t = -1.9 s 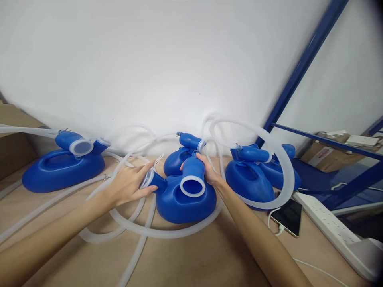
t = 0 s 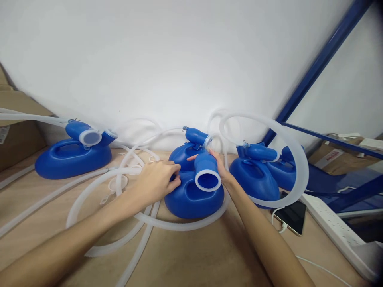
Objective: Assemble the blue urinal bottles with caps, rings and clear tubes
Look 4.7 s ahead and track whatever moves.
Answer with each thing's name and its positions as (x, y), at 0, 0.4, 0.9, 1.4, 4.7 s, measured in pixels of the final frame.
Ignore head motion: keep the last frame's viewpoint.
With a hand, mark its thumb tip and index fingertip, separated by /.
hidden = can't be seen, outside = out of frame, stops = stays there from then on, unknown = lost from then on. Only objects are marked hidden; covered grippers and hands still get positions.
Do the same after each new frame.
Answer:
blue funnel receiver with handle: (206, 170) (207, 170) (206, 171) (204, 171) (217, 169)
left hand: (177, 175)/(173, 180) (176, 178)/(175, 181) (176, 176)/(172, 180) (170, 180)/(171, 182) (146, 164)/(145, 166)
right hand: (207, 146)/(190, 161) (207, 146)/(191, 162) (208, 147)/(189, 160) (208, 145)/(187, 160) (215, 146)/(196, 155)

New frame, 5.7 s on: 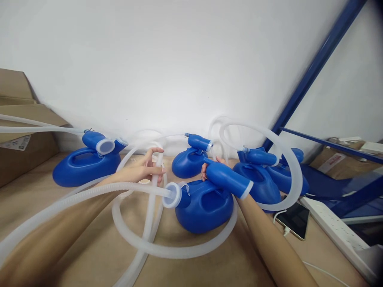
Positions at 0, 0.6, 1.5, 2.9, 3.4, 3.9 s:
blue funnel receiver with handle: (228, 179) (230, 180) (238, 225) (269, 259) (241, 205) (209, 144)
clear corrugated tube with white lid: (165, 252) (156, 257) (112, 253) (98, 262) (112, 269) (89, 248)
left hand: (170, 167)/(166, 151) (154, 176)/(164, 148) (135, 152)/(139, 138) (121, 139)/(115, 127) (105, 139)/(95, 123) (130, 159)/(130, 146)
right hand: (211, 153)/(203, 171) (213, 154)/(201, 170) (211, 160)/(195, 169) outside/(251, 248) unknown

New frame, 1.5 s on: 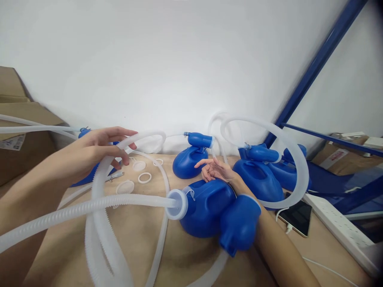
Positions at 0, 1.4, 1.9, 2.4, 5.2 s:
blue funnel receiver with handle: (241, 224) (271, 256) (243, 203) (209, 141) (182, 154)
clear corrugated tube with white lid: (111, 255) (95, 266) (109, 274) (86, 252) (143, 228)
left hand: (131, 151)/(136, 136) (116, 137)/(109, 123) (97, 137)/(85, 120) (125, 158)/(124, 144) (158, 158)/(164, 153)
right hand: (212, 157)/(196, 167) outside/(254, 247) unknown

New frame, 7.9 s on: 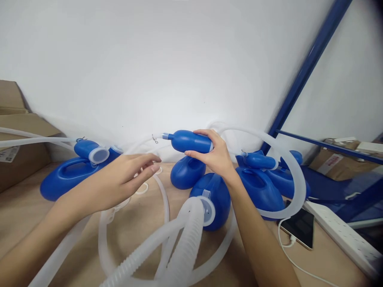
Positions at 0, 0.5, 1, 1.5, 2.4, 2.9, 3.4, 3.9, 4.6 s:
blue funnel receiver with handle: (190, 143) (189, 144) (184, 144) (187, 147) (180, 147) (177, 149) (178, 150) (157, 163) (108, 151)
clear corrugated tube with white lid: (189, 235) (133, 210) (134, 227) (154, 234) (157, 232) (154, 230) (156, 236) (163, 244) (174, 228)
left hand: (159, 166)/(164, 161) (152, 139)/(161, 134) (154, 143)/(146, 158) (158, 152)/(153, 172) (166, 154)/(156, 170) (157, 155)/(151, 172) (153, 144)/(150, 161) (158, 178)/(161, 146) (107, 162)/(112, 142)
right hand: (185, 152)/(193, 134) (185, 154)/(193, 135) (180, 155)/(187, 136) (186, 161)/(190, 140) (184, 157)/(180, 142) (183, 158)/(175, 147) (178, 160)/(180, 141) (155, 175)/(158, 151) (149, 204)/(142, 194)

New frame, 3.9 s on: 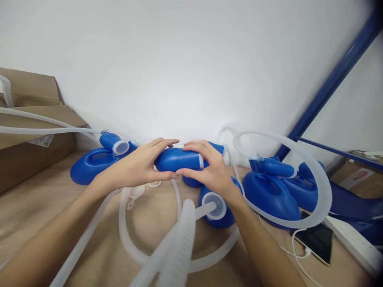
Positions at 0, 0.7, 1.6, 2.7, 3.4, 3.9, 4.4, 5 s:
blue funnel receiver with handle: (178, 160) (131, 145) (133, 146) (184, 167) (177, 167) (181, 161) (173, 158) (176, 160)
clear corrugated tube with white lid: (184, 235) (190, 222) (193, 228) (197, 227) (198, 229) (183, 224) (189, 224) (188, 224)
translucent cap with strap: (136, 191) (136, 191) (145, 189) (195, 153) (204, 169) (208, 154) (198, 133) (201, 133)
left hand: (179, 174)/(180, 144) (131, 155)/(134, 137) (132, 159)/(137, 140) (183, 173)/(188, 149) (177, 171)/(176, 143) (186, 175)/(171, 135) (181, 172)/(164, 132) (184, 173)/(168, 134)
right hand: (177, 171)/(181, 149) (162, 197)/(154, 188) (153, 199)/(154, 194) (198, 137)/(184, 135) (198, 159)/(187, 132) (203, 135)/(191, 121) (197, 142)/(188, 127) (198, 137)/(191, 122)

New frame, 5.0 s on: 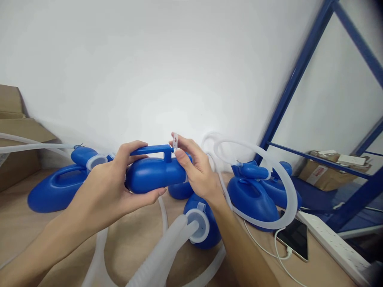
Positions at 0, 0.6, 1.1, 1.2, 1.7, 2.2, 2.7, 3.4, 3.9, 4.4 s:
blue urinal bottle: (202, 220) (202, 220) (202, 220) (202, 220) (202, 220) (202, 220) (202, 220) (202, 220) (202, 220) (192, 224)
blue funnel receiver with handle: (155, 173) (159, 175) (156, 174) (156, 174) (156, 175) (156, 180) (159, 174) (154, 169) (149, 141) (149, 141)
clear corrugated tube with white lid: (168, 243) (169, 239) (169, 239) (169, 239) (169, 240) (169, 240) (169, 241) (190, 242) (147, 240) (118, 238)
translucent cap with strap: (177, 145) (185, 165) (184, 177) (184, 177) (184, 174) (184, 181) (186, 174) (181, 164) (167, 124) (164, 124)
left hand: (164, 186)/(146, 146) (166, 188)/(151, 150) (165, 185)/(148, 148) (165, 184)/(148, 148) (162, 186)/(147, 149) (159, 191)/(151, 153) (163, 186)/(150, 148) (148, 161)/(148, 148) (149, 156)/(138, 141) (145, 155)/(143, 154)
right hand: (175, 149)/(169, 134) (179, 140)/(168, 136) (165, 154)/(167, 146) (164, 153)/(168, 148) (171, 151)/(174, 155) (173, 163)/(175, 158) (171, 153)/(173, 153) (171, 188)/(168, 149) (196, 183)/(200, 171) (181, 200)/(197, 205)

